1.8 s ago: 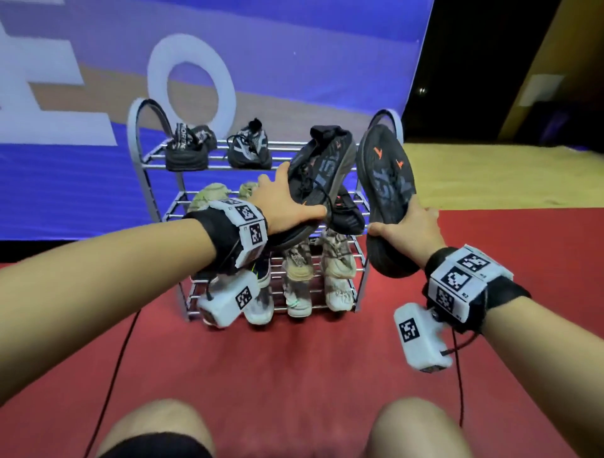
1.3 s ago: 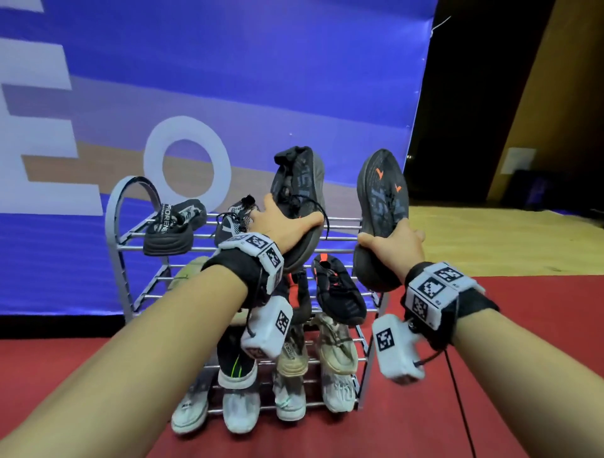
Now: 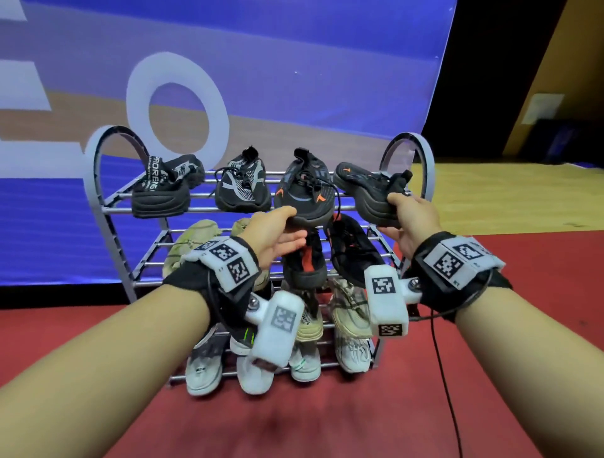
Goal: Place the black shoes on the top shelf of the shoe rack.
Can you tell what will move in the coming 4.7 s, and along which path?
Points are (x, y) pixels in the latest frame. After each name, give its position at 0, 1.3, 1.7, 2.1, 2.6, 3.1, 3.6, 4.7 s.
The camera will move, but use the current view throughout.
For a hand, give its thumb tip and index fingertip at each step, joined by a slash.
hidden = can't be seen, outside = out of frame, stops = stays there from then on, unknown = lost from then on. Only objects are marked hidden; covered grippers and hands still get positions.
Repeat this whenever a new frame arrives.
black shoe with orange marks: (306, 191) (305, 184) (315, 151) (299, 193) (271, 197) (259, 205) (281, 200) (319, 187)
left hand: (296, 210)/(300, 219) (307, 208)/(308, 208) (259, 220)/(269, 211) (178, 183)/(196, 189) (163, 149)/(202, 178) (268, 217)/(272, 225) (275, 203)/(281, 212) (315, 205)/(302, 186)
right hand: (386, 201)/(387, 198) (382, 184)/(399, 193) (365, 198)/(359, 200) (438, 173)/(402, 168) (366, 216)/(352, 213) (292, 242)/(316, 225) (311, 228)/(313, 211) (358, 198)/(354, 187)

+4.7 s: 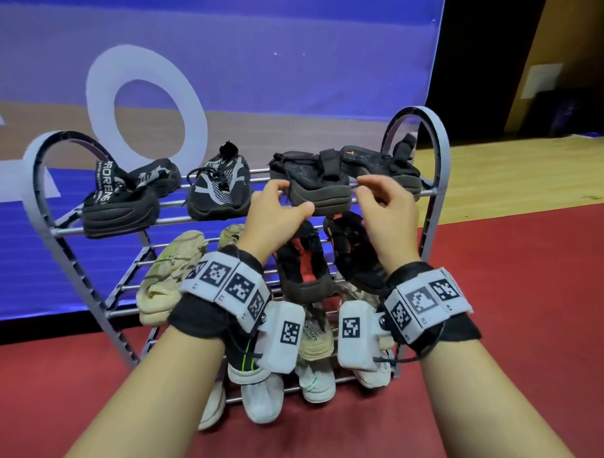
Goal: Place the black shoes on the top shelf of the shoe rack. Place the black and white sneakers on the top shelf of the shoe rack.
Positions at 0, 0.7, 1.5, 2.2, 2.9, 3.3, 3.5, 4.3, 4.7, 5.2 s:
black shoe with orange marks: (311, 179) (313, 174) (299, 179) stops
black and white sneaker: (220, 186) (220, 186) (220, 186) (220, 187) (94, 55) (139, 120) (140, 121) (277, 235) (209, 208) (198, 173)
left hand: (308, 202)/(291, 181) (340, 197)/(314, 175) (179, 172)/(170, 156) (126, 226)/(87, 193) outside outside outside (157, 279)/(177, 301) (153, 250)/(163, 257) (158, 213)/(157, 209)
right hand: (360, 188)/(354, 175) (382, 201)/(408, 170) (268, 205)/(277, 171) (233, 203)/(228, 201) (256, 35)/(177, 0) (360, 36)/(264, 71) (294, 110)/(255, 190) (349, 202)/(310, 209) (210, 264)/(253, 254) (202, 232)/(227, 196)

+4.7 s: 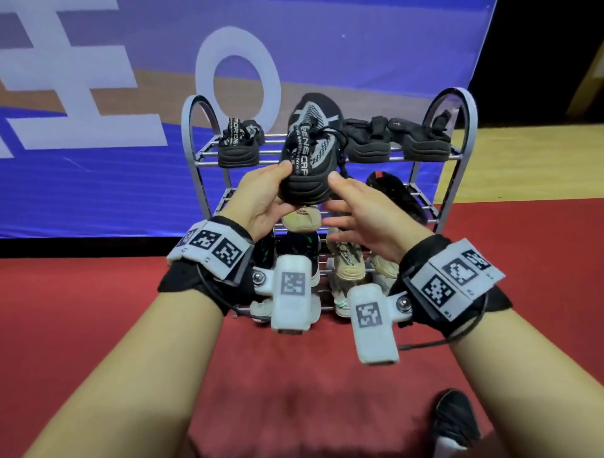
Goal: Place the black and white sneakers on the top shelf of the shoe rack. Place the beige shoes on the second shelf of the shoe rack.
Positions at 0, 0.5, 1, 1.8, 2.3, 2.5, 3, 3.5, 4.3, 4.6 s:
black and white sneaker: (313, 149) (302, 128) (296, 140) stops
beige knit shoe with lime streak: (303, 219) (303, 219) (303, 219) (303, 219) (303, 219) (303, 219) (298, 206) (300, 205) stops
left hand: (292, 166)/(300, 169) (289, 148)/(282, 148) (243, 138)/(223, 128) (249, 162)/(219, 141) (242, 169)/(216, 156) (253, 203)/(226, 196) (269, 219)/(236, 205) (267, 219)/(233, 206) (250, 182)/(251, 182) (255, 195)/(255, 187)
right hand: (325, 173)/(334, 180) (310, 162)/(319, 145) (308, 153)/(304, 151) (297, 146)/(296, 152) (303, 174)/(320, 162) (310, 202)/(323, 198) (303, 209)/(316, 213) (312, 215)/(307, 214) (356, 200)/(337, 202) (359, 189)/(331, 196)

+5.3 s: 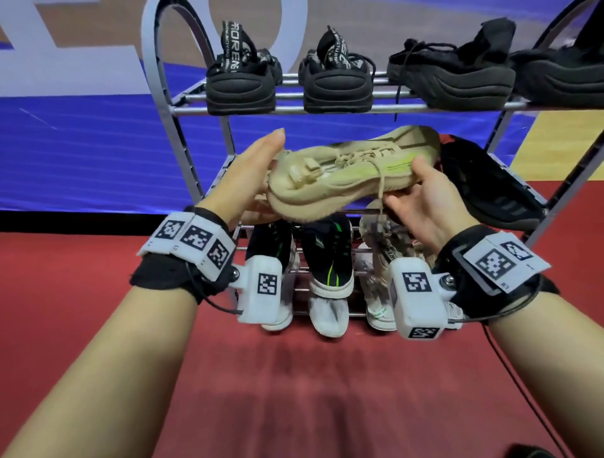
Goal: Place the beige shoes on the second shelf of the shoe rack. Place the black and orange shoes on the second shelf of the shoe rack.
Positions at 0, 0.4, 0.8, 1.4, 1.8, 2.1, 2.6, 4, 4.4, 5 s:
beige knit shoe with lime streak: (351, 173) (346, 195) (335, 169) (344, 174) (327, 184) (324, 185) (326, 185) (402, 189) stops
beige knit shoe: (258, 174) (258, 174) (258, 174) (268, 186) (260, 181) (260, 180) (263, 179) (281, 184) stops
black shoe with orange heel tab: (491, 184) (491, 184) (491, 184) (491, 184) (491, 184) (491, 184) (491, 184) (481, 181) (503, 184) (536, 181)
left hand: (283, 131)/(296, 144) (333, 171)/(333, 168) (320, 149)/(327, 148) (280, 138)/(267, 137) (280, 205)/(237, 175) (279, 209)/(246, 177) (278, 188)/(247, 171) (440, 210)/(388, 169) (441, 211)/(387, 169) (408, 139)/(399, 148)
right hand: (410, 158)/(391, 153) (400, 158)/(379, 162) (373, 156)/(345, 174) (366, 176)/(347, 178) (345, 181)/(335, 194) (348, 182)/(335, 190) (351, 180)/(356, 185) (537, 195)/(511, 195) (593, 200)/(569, 189) outside

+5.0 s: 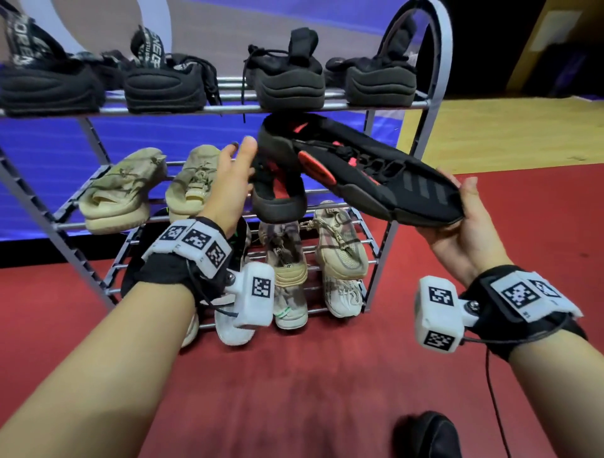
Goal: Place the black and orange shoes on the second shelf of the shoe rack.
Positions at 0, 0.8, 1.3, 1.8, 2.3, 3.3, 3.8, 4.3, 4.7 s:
black shoe with orange heel tab: (363, 172) (314, 173) (326, 179) (333, 189) (321, 166) (360, 197) (367, 186) (353, 181) (354, 179)
left hand: (249, 138)/(254, 148) (249, 142)/(242, 147) (272, 149)/(287, 162) (299, 167)/(317, 159) (289, 158)/(296, 137) (294, 205)/(251, 173) (294, 202)/(260, 175) stops
right hand: (470, 177)/(436, 170) (377, 174)/(361, 186) (380, 188)/(377, 177) (388, 184)/(368, 188) (336, 161)/(318, 170) (388, 183)/(373, 195) (391, 199)/(396, 193) (374, 185)/(380, 185) (366, 195)/(371, 185)

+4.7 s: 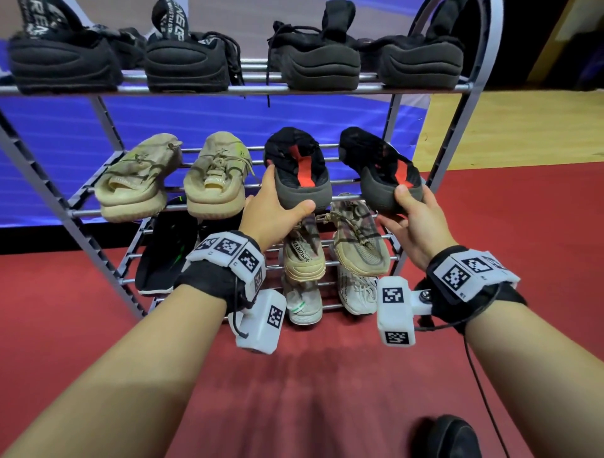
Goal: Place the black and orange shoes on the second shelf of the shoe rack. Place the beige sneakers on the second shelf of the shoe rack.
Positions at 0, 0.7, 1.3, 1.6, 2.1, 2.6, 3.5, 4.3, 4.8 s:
beige chunky sneaker: (359, 238) (359, 238) (359, 238) (356, 237) (358, 237) (343, 250) (311, 258) (327, 242) (327, 244)
left hand: (319, 198)/(280, 160) (304, 211)/(277, 174) (291, 267)/(285, 247) (304, 276)/(305, 249) (304, 278)/(306, 254) (272, 219)/(264, 223) (258, 228)/(281, 242) (313, 240)/(313, 235) (330, 238)/(313, 235)
right hand: (395, 188)/(399, 177) (379, 232)/(402, 223) (364, 259)/(390, 261) (372, 259)/(389, 256) (385, 265)/(387, 247) (400, 271)/(385, 246) (375, 236)/(361, 235) (356, 234)/(341, 247) (339, 250)/(323, 253)

